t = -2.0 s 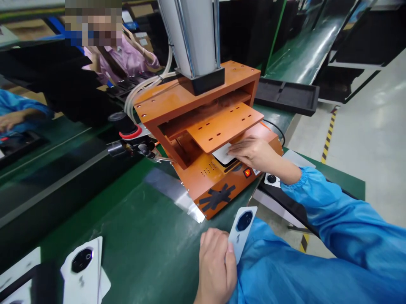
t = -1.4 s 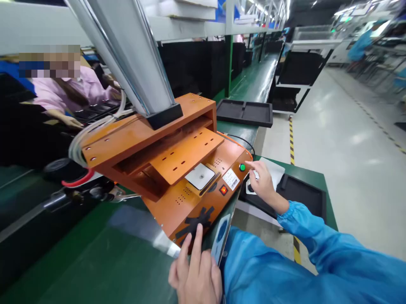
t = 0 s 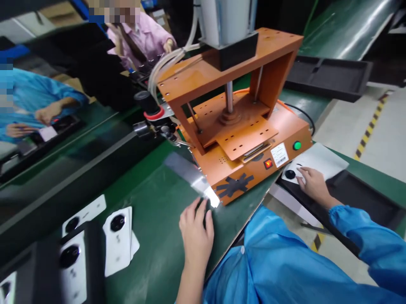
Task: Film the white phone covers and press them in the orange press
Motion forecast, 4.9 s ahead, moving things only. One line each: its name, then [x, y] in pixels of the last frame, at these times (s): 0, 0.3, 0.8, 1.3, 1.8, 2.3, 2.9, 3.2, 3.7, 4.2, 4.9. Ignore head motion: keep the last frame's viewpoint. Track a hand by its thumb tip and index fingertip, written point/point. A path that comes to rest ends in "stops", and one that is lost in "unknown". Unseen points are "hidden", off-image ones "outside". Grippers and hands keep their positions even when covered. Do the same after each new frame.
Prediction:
white phone cover: [84, 215] [84, 215] [84, 215] [84, 215] [84, 215] [84, 215] [101, 195] [104, 209] [172, 248] [163, 253] [165, 249]
small clear film: hidden hidden hidden hidden [189, 221] [211, 242] [209, 237] [209, 235] [171, 227] [165, 237] [167, 235]
left hand: [210, 212]/[209, 200] [207, 206]/[205, 197] [196, 217]/[189, 208] [191, 241]/[188, 229] [190, 237]/[190, 230] [187, 226]/[191, 218] [127, 178]/[119, 176] [111, 212]/[107, 202] [210, 253]/[199, 242] [201, 254]/[187, 246] [201, 253]/[187, 246]
right hand: [298, 177]/[296, 171] [260, 232]/[252, 236] [227, 239]/[216, 241] [206, 235]/[198, 235] [192, 237]/[193, 234] [225, 238]/[222, 242] [223, 236]/[218, 240] [221, 236]/[219, 238] [175, 217]/[176, 220] [166, 233]/[167, 237] [168, 226]/[169, 229]

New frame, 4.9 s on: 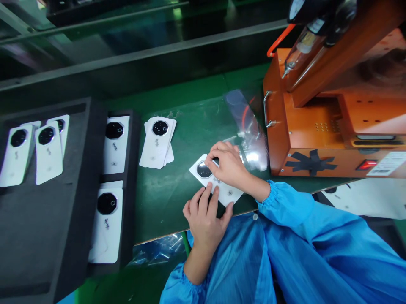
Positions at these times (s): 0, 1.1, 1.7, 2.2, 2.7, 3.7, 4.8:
white phone cover: hidden hidden hidden hidden hidden [359, 129] [315, 221]
white phone cover: [216, 180] [232, 202] [352, 212] outside outside outside [358, 127]
right hand: [208, 161]/[208, 165] [248, 222]/[234, 207] [378, 242]/[364, 229] outside outside outside [385, 134]/[361, 125]

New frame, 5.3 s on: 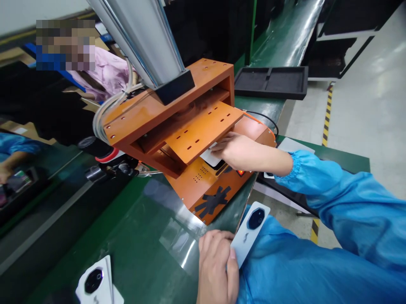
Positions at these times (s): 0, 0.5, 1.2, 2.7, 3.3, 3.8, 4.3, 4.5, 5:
white phone cover: [249, 234] [247, 223] [241, 219] [275, 174] stops
small clear film: hidden hidden hidden hidden hidden hidden hidden [163, 249] [175, 263]
left hand: [229, 250]/[236, 255] [228, 239]/[234, 245] [230, 237]/[232, 240] [164, 271]/[167, 262] [162, 283]/[163, 274] [185, 262]/[182, 255] [176, 254]/[168, 244] [175, 253]/[172, 245] [176, 262]/[173, 241]
right hand: [221, 156]/[216, 160] [228, 161]/[213, 159] [274, 164]/[266, 157] [241, 244]/[232, 250] [199, 253]/[190, 255] [197, 250]/[187, 252] [192, 249]/[184, 251] [176, 258]/[169, 254] [187, 267]/[184, 266]

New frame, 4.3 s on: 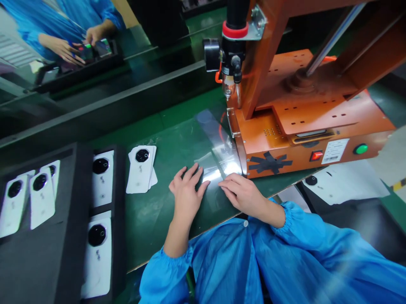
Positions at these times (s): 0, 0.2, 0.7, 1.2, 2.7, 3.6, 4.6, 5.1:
white phone cover: [140, 169] [140, 169] [140, 169] [141, 166] [210, 195] stops
small clear film: hidden [203, 172] [211, 188] [216, 212] [197, 183] [199, 183] [197, 184] hidden
left hand: [206, 183]/[203, 172] [204, 182]/[204, 175] [204, 188]/[208, 172] [150, 171]/[132, 173] [222, 221]/[214, 205] [222, 219]/[214, 205] [221, 219]/[213, 206] [211, 210]/[214, 205]
right hand: [225, 189]/[217, 185] [211, 185]/[204, 179] [221, 197]/[216, 195] [226, 211]/[220, 213] [200, 181]/[199, 186] [202, 176]/[203, 179] [211, 190]/[203, 184] [228, 222]/[222, 208]

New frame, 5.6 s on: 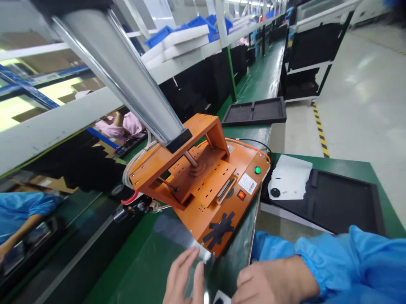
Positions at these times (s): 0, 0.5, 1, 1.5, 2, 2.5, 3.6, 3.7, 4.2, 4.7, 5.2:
white phone cover: hidden hidden [214, 186] [262, 265] [255, 256] [248, 249] [281, 190] [278, 191] [272, 197] stops
white phone cover: [223, 298] [267, 201] [246, 178] [217, 180] [216, 183] [217, 183] hidden hidden hidden hidden hidden
left hand: [198, 259]/[200, 245] [217, 209]/[219, 192] [216, 206]/[220, 191] [245, 281]/[253, 279] [243, 260]/[248, 263] [240, 250]/[242, 260] outside/[287, 294] outside/[268, 300] [157, 302]/[163, 295] outside/[178, 291] outside/[181, 297]
right hand: outside [296, 213]/[282, 212] [269, 189]/[258, 186] [221, 179]/[214, 182] [227, 186]/[216, 183] [269, 177]/[257, 171] [277, 186]/[285, 187] [275, 186]/[283, 187] outside [189, 300]/[187, 303] [178, 303]/[180, 299]

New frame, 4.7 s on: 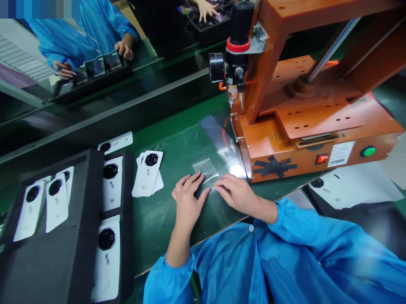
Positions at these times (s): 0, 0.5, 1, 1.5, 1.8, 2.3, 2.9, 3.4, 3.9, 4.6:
white phone cover: [115, 143] [115, 143] [115, 143] [123, 134] [134, 129] [204, 191] [212, 196] stops
small clear film: [212, 182] [204, 177] [232, 208] [237, 205] [236, 206] [233, 196] [200, 184] stops
left hand: [208, 188]/[205, 177] [205, 185]/[205, 181] [221, 191]/[210, 168] [155, 121]/[147, 113] [154, 127]/[146, 124] [206, 222]/[211, 208] [224, 217]/[217, 205] stops
right hand: [219, 189]/[215, 189] [207, 183]/[206, 182] [244, 209]/[240, 211] [248, 206]/[242, 210] [246, 207]/[243, 208] [238, 203]/[240, 207] [203, 179]/[203, 183] [203, 178]/[205, 181] [203, 177]/[205, 180] [205, 176]/[205, 176]

